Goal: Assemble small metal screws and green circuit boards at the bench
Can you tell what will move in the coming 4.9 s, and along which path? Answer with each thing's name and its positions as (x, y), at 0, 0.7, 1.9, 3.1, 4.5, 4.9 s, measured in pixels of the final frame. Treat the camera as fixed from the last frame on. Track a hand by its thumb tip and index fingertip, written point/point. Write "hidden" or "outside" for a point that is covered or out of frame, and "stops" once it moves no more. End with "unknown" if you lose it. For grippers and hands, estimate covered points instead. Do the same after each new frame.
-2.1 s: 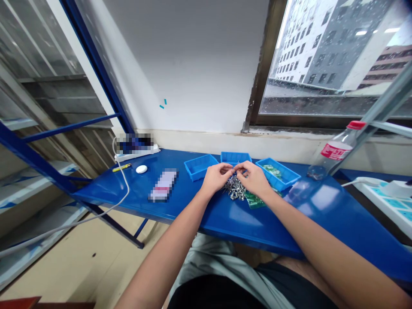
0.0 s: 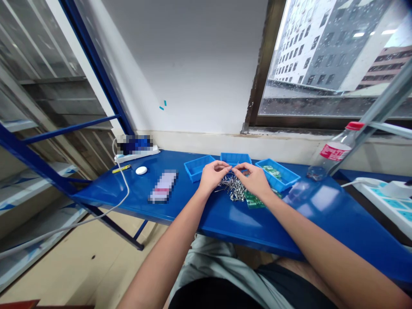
small silver metal screw: (232, 168) (233, 169) (233, 162) (240, 165) (235, 170) (234, 169)

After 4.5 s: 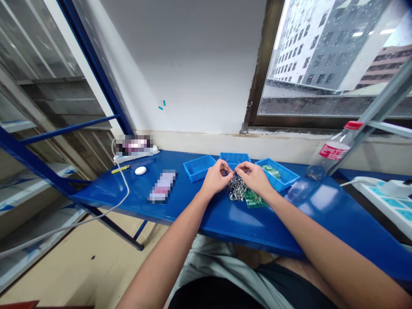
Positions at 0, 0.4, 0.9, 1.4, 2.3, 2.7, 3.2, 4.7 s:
small silver metal screw: (234, 170) (233, 168) (233, 168) (241, 157) (227, 164) (229, 164) (234, 169) (233, 169)
left hand: (234, 174)/(228, 170) (233, 167)/(227, 161) (234, 169)/(230, 169) (228, 163)/(229, 165) (226, 162)/(228, 166) (227, 162)/(229, 167) (234, 174)/(234, 168) (234, 171)/(232, 164)
right hand: (236, 169)/(236, 171) (233, 173)/(232, 174) (233, 174)/(230, 174) (240, 160)/(239, 165) (237, 177)/(235, 177) (238, 177)/(236, 175) (235, 171)/(236, 169) (236, 175)/(234, 170)

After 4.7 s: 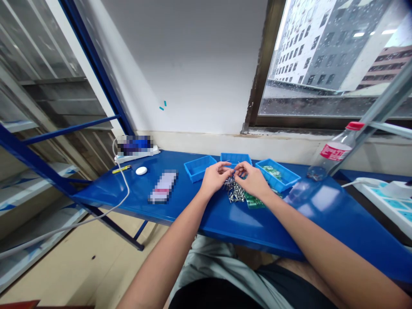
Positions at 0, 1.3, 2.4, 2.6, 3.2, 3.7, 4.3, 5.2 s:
small silver metal screw: (234, 169) (233, 169) (240, 159) (242, 157) (240, 162) (233, 168) stops
left hand: (234, 172)/(233, 165) (234, 168)/(229, 158) (233, 168)/(234, 167) (235, 174)/(237, 172) (233, 182)/(237, 182) (234, 172)/(233, 167) (235, 175)/(236, 164) (231, 176)/(234, 171)
right hand: (236, 175)/(234, 171) (235, 172)/(233, 174) (239, 164)/(236, 167) (242, 161)/(239, 165) (239, 164)/(238, 172) (235, 174)/(232, 171) (237, 175)/(232, 170) (234, 173)/(234, 172)

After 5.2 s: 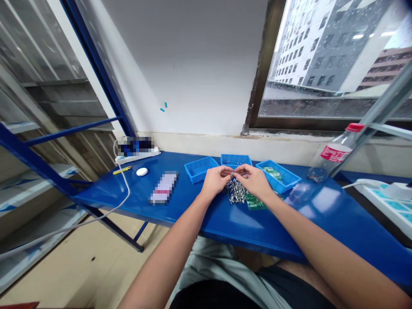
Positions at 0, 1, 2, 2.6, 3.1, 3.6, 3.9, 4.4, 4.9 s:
small silver metal screw: (234, 171) (234, 171) (221, 161) (223, 165) (230, 167) (237, 169) (232, 170) (234, 173) (233, 169)
left hand: (231, 177)/(234, 172) (234, 176)/(235, 173) (220, 164)/(224, 160) (222, 168)/(225, 166) (228, 167)/(231, 165) (238, 173)/(240, 172) (232, 174)/(233, 161) (235, 179)/(237, 164) (234, 170)/(231, 163)
right hand: (235, 174)/(234, 173) (236, 174)/(235, 172) (235, 174)/(233, 172) (232, 184)/(228, 184) (237, 176)/(232, 169) (238, 175)/(235, 174) (235, 176)/(231, 172) (237, 175)/(236, 175) (234, 174)/(233, 175)

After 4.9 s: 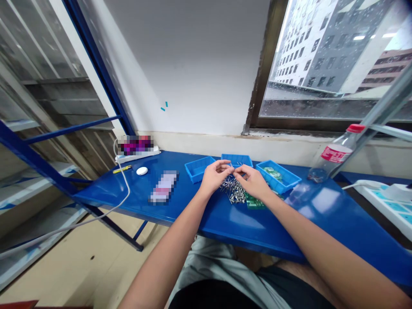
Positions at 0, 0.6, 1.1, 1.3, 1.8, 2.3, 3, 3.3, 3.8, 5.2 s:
small silver metal screw: (233, 169) (233, 170) (239, 160) (240, 161) (238, 165) (237, 167) (236, 170) (236, 170) (233, 171) (232, 169)
left hand: (234, 170)/(231, 163) (233, 170)/(230, 164) (233, 172)/(234, 168) (234, 179)/(236, 174) (232, 182)/(236, 178) (229, 177)/(235, 171) (234, 171)/(233, 162) (237, 173)/(238, 171) (233, 177)/(234, 163) (229, 165)/(230, 165)
right hand: (235, 174)/(233, 175) (233, 176)/(231, 175) (240, 166)/(239, 169) (242, 163)/(241, 170) (239, 170)/(238, 172) (238, 171)/(236, 172) (240, 176)/(233, 165) (238, 175)/(236, 173) (234, 173)/(233, 172) (235, 172)/(233, 173)

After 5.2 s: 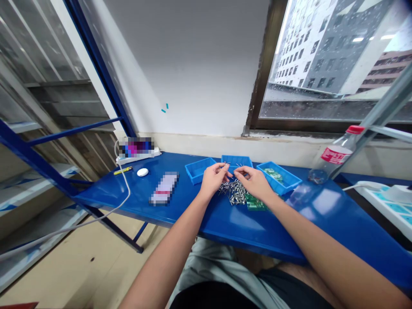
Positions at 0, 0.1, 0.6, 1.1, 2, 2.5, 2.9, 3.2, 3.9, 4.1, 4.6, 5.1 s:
small silver metal screw: (232, 170) (232, 169) (234, 168) (235, 169) (242, 161) (244, 159) (239, 165) (237, 167) (234, 169) stops
left hand: (230, 166)/(230, 167) (230, 167)/(231, 167) (232, 169)/(233, 165) (231, 168)/(224, 160) (233, 174)/(234, 171) (234, 183)/(236, 180) (233, 185)/(237, 182) (233, 179)/(236, 174) (234, 172)/(233, 168) (232, 170)/(233, 168) (235, 174)/(232, 170) (235, 172)/(232, 166)
right hand: (236, 173)/(234, 174) (236, 173)/(234, 173) (238, 172)/(236, 173) (238, 171)/(236, 172) (242, 166)/(240, 167) (243, 164)/(241, 167) (242, 164)/(241, 170) (240, 168)/(240, 172) (236, 173)/(235, 172) (234, 174)/(233, 173) (237, 173)/(235, 172) (238, 177)/(233, 167)

